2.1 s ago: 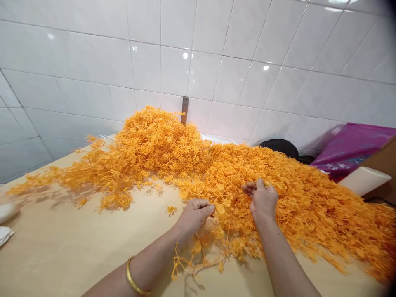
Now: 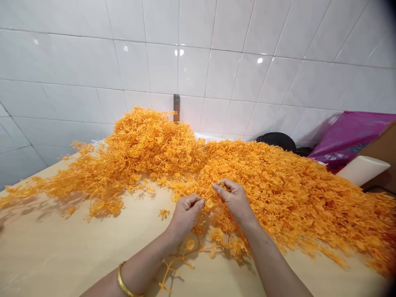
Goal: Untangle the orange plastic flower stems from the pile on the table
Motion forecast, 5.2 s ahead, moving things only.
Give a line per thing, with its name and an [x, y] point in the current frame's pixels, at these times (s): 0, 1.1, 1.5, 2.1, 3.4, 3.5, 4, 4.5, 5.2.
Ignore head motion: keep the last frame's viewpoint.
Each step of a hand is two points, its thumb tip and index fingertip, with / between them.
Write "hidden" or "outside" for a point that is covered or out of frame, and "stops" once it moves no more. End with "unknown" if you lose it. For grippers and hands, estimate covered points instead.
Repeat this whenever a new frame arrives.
orange plastic flower stem: [199, 238] [195, 237] [194, 243] [194, 236] [191, 239] [191, 239] [174, 202] [119, 181] [160, 185]
left hand: [208, 199]/[198, 211] [207, 200]/[199, 208] [209, 203]/[198, 214] [205, 201]/[203, 206] [203, 197]/[195, 206] [198, 193]/[192, 201] [174, 156]/[169, 167] [128, 120]/[127, 131] [170, 144]/[166, 151]
right hand: [212, 185]/[214, 193] [209, 188]/[210, 193] [246, 172]/[245, 174] [206, 192]/[204, 194] [241, 174]/[239, 173] [235, 177]/[234, 170] [207, 202]/[201, 194] [209, 194]/[208, 188] [207, 203]/[199, 197]

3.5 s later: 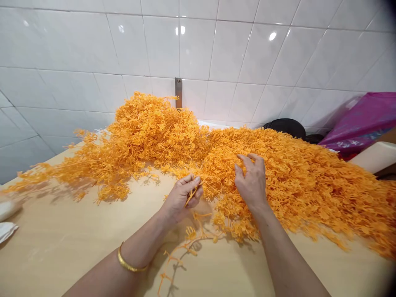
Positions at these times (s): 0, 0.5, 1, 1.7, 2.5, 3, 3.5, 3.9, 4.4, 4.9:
orange plastic flower stem: [196, 221] [178, 186] [122, 164] [164, 170] [159, 169] [182, 166] [168, 181] [187, 182] [181, 177] [188, 200]
left hand: [202, 179]/[196, 186] [178, 140]/[172, 151] [126, 101]/[126, 112] [172, 129]/[168, 135] [164, 126]/[164, 132] [186, 128]/[187, 133] [170, 141]/[171, 146] [187, 142]/[190, 146] [171, 152]/[168, 164] [197, 184]/[196, 185]
right hand: [241, 163]/[239, 156] [211, 188]/[205, 181] [213, 181]/[212, 174] [211, 188]/[203, 182] [214, 183]/[208, 180] [184, 210]/[178, 189] [176, 214]/[177, 205] [181, 201]/[185, 213] [198, 190]/[194, 189] [199, 192]/[192, 190]

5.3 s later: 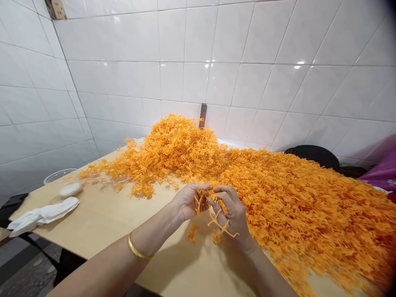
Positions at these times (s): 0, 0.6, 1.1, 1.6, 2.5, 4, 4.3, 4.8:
orange plastic flower stem: [212, 210] [207, 200] [210, 195] [189, 217] [196, 195] hidden hidden hidden
left hand: [211, 189]/[209, 189] [198, 179]/[198, 191] [211, 180]/[206, 195] [206, 202]/[196, 223] [194, 169]/[213, 190] [206, 160]/[208, 164] [199, 137]/[200, 140] [192, 183]/[194, 177]
right hand: [214, 202]/[212, 202] [220, 190]/[226, 203] [227, 187]/[228, 201] [243, 183]/[241, 192] [216, 196]/[217, 200] [208, 211]/[217, 179] [234, 192]/[236, 177] [236, 192]/[243, 181]

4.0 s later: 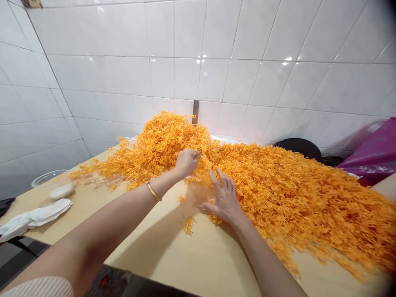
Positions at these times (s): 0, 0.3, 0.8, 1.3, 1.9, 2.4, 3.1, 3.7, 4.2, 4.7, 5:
orange plastic flower stem: hidden hidden [194, 179] [194, 179] [202, 185] [202, 181] [213, 193] [205, 203] [210, 202] stops
left hand: [199, 155]/[202, 159] [191, 133]/[193, 135] [186, 178]/[188, 171] [207, 230]/[210, 225] [189, 156]/[196, 161] [179, 156]/[186, 161] [210, 173]/[210, 180] [216, 194]/[212, 196] [214, 191]/[212, 195] [216, 192]/[213, 197] [210, 185]/[211, 188]
right hand: [202, 203]/[210, 173] [226, 184]/[228, 170] [228, 184]/[234, 174] [225, 185]/[231, 179] [223, 184]/[220, 170] [222, 179]/[219, 173] [219, 180]/[223, 178] [207, 187]/[207, 184] [216, 180]/[217, 188] [210, 183]/[215, 194] [233, 173]/[233, 180]

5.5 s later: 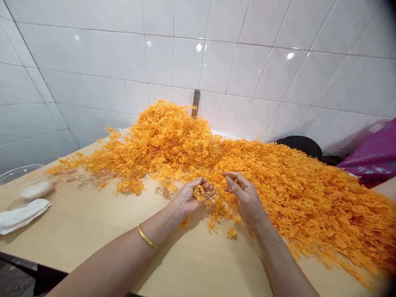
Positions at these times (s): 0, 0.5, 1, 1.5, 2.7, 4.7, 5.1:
orange plastic flower stem: [212, 205] [213, 208] [214, 209] [212, 202] [212, 195] hidden [204, 190]
left hand: [203, 179]/[205, 180] [217, 194]/[216, 192] [217, 197]/[218, 196] [209, 186]/[208, 182] [217, 187]/[212, 187] unknown
right hand: [226, 181]/[222, 176] [219, 184]/[222, 194] [217, 183]/[217, 194] [237, 175]/[236, 178] [225, 178]/[225, 190] [235, 191]/[229, 190] [227, 182]/[224, 178]

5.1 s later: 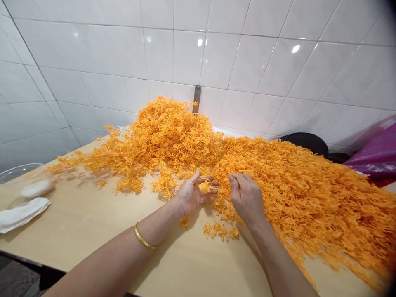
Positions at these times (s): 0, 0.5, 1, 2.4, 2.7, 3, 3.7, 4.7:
left hand: [201, 171]/[213, 178] [198, 169]/[204, 179] unknown
right hand: [229, 181]/[226, 177] [224, 179]/[227, 193] [207, 191]/[205, 187] [228, 175]/[230, 185] [241, 174]/[245, 171] [212, 185]/[212, 187] [215, 189]/[213, 200] [212, 186]/[212, 186]

